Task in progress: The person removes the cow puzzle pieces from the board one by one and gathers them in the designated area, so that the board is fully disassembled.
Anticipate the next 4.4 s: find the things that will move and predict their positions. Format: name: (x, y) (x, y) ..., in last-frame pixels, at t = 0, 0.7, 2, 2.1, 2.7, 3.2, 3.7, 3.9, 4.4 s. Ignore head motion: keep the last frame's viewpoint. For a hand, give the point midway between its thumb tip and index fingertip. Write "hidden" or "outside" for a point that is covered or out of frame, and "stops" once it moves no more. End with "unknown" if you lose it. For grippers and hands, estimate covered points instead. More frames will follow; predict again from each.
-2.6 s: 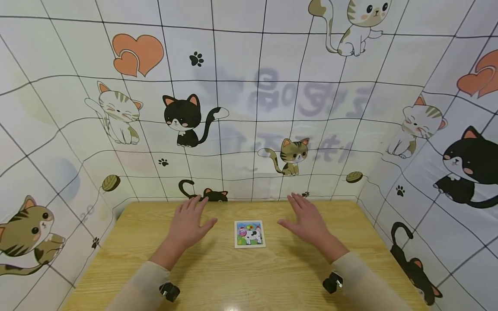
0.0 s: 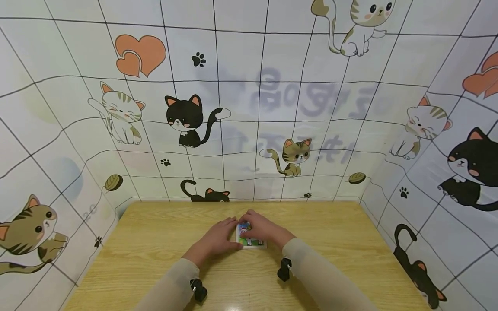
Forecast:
blue and pink corner puzzle piece: (243, 226) (243, 226) (242, 226) (243, 225) (243, 224) (247, 223) (261, 221) (270, 221) (281, 222)
right hand: (242, 230) (242, 230) (242, 229) (242, 228) (242, 228) (246, 225) (262, 223) (271, 223) (282, 224)

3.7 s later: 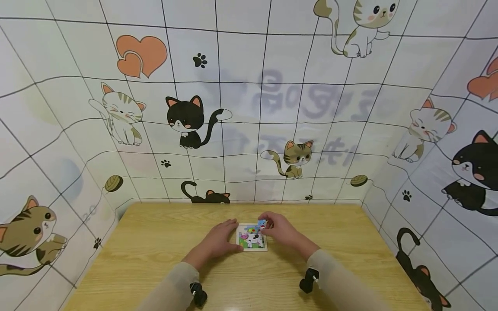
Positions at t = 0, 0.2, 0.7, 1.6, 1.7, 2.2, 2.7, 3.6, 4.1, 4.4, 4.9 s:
blue and pink corner puzzle piece: (261, 224) (271, 223) (282, 224) (285, 226) (284, 226) (285, 226) (285, 226) (283, 225) hidden hidden hidden
right hand: (262, 226) (272, 225) (283, 227) (286, 229) (286, 229) (286, 228) (286, 228) (275, 226) (258, 230) (252, 231) (251, 233)

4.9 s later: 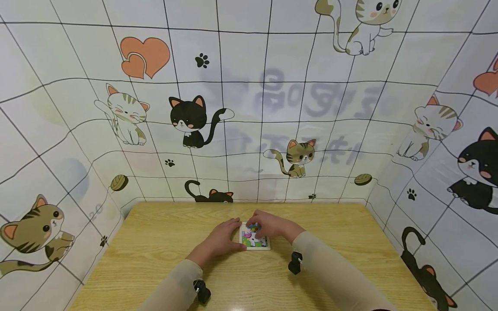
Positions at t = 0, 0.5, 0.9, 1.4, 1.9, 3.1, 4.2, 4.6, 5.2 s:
blue and yellow edge puzzle piece: (254, 227) (253, 226) (254, 226) (255, 226) (254, 225) (254, 226) (255, 224) (258, 222) (271, 221)
right hand: (254, 232) (254, 233) (254, 233) (254, 233) (254, 230) (255, 228) (255, 225) (259, 223) (273, 223)

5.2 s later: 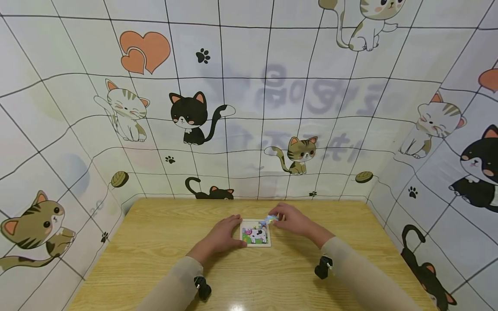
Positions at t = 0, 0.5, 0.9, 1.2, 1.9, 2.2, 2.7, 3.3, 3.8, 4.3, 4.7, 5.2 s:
blue and yellow edge puzzle piece: (272, 219) (285, 219) (294, 218) (300, 218) stops
right hand: (274, 220) (288, 220) (297, 219) (303, 220) (304, 220) (302, 220) (301, 222) (303, 223) (303, 223) (299, 218) (293, 219) (280, 223)

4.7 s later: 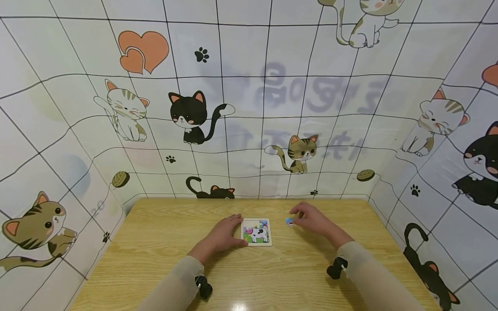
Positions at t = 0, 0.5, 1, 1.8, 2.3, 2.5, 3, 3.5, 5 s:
right hand: (294, 218) (281, 222) (266, 227) (264, 229) (264, 229) (264, 229) (263, 225) stops

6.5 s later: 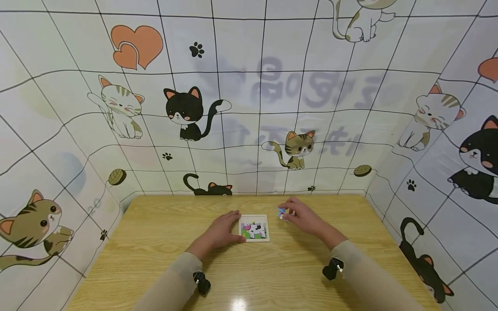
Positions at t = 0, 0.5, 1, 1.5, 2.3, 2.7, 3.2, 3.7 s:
blue and white corner puzzle piece: (282, 212) (293, 212) (303, 211) (310, 211) (314, 213) (310, 215) stops
right hand: (283, 213) (295, 213) (305, 211) (312, 211) (316, 213) (314, 215) stops

